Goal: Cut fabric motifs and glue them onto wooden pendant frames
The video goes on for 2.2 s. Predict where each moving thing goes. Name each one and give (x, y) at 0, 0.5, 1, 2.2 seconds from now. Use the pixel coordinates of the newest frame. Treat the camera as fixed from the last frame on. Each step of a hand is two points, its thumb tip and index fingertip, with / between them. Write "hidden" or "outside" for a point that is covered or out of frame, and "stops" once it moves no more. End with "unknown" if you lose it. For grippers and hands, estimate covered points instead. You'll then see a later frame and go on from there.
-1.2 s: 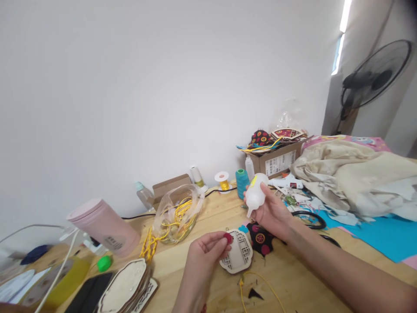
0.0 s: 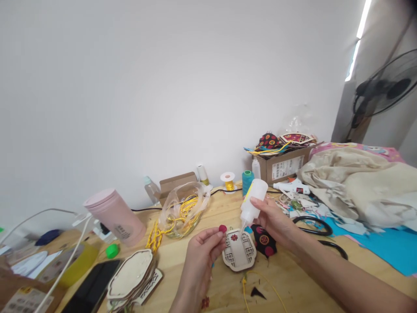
white glue bottle with yellow label: (253, 201) (241, 195) hidden (225, 199)
small round red fabric motif: (223, 230) (224, 231) (228, 235) (240, 237)
left hand: (224, 232)/(224, 228) (224, 233)/(225, 230) (227, 236)/(230, 235) (244, 240)/(247, 244)
right hand: (250, 198)/(247, 199) (238, 208)/(234, 189) (197, 212)/(194, 213) (243, 226)/(246, 237)

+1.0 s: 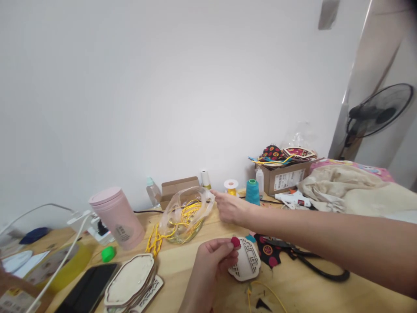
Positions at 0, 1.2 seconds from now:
small round red fabric motif: (235, 242) (248, 244)
left hand: (234, 242)/(236, 241) (252, 247)/(254, 252)
right hand: (203, 216)/(200, 217) (251, 232)/(254, 244)

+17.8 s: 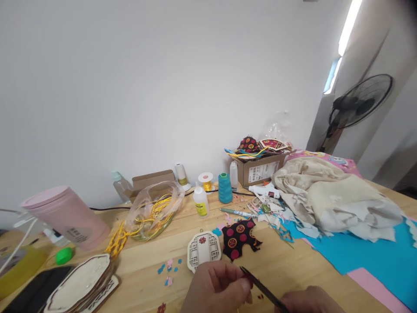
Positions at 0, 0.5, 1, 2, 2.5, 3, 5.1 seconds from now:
small round red fabric motif: (248, 282) (247, 278) (221, 254) (183, 249) (187, 240) (192, 240) (230, 230)
large black scissors: hidden (295, 292) (286, 239) (273, 247) (273, 247) (273, 247) (268, 254)
left hand: (252, 281)/(252, 288) (251, 278)/(251, 285) (222, 253)/(223, 254) (186, 249)/(190, 253) (187, 250)/(192, 245) (193, 241)/(197, 241) (237, 233)/(228, 230)

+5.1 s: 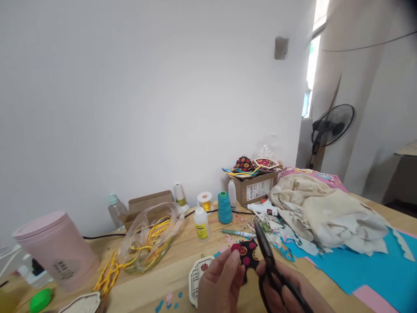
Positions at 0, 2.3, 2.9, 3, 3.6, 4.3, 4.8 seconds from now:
small round red fabric motif: (235, 249) (223, 249) (219, 246) (218, 246) (217, 248) (218, 253) (224, 261)
large black scissors: (274, 271) (240, 278) (236, 276) (235, 276) (237, 276) (243, 279) (246, 253)
left hand: (242, 251)/(234, 249) (228, 249)/(223, 247) (226, 246)/(221, 245) (227, 246)/(222, 245) (227, 248)/(221, 246) (224, 252)/(219, 250) (228, 262)/(229, 267)
right hand: (268, 274)/(250, 273) (235, 280)/(220, 271) (230, 285)/(218, 265) (231, 287)/(217, 265) (228, 287)/(217, 274) (230, 293)/(227, 291) (226, 256)/(223, 245)

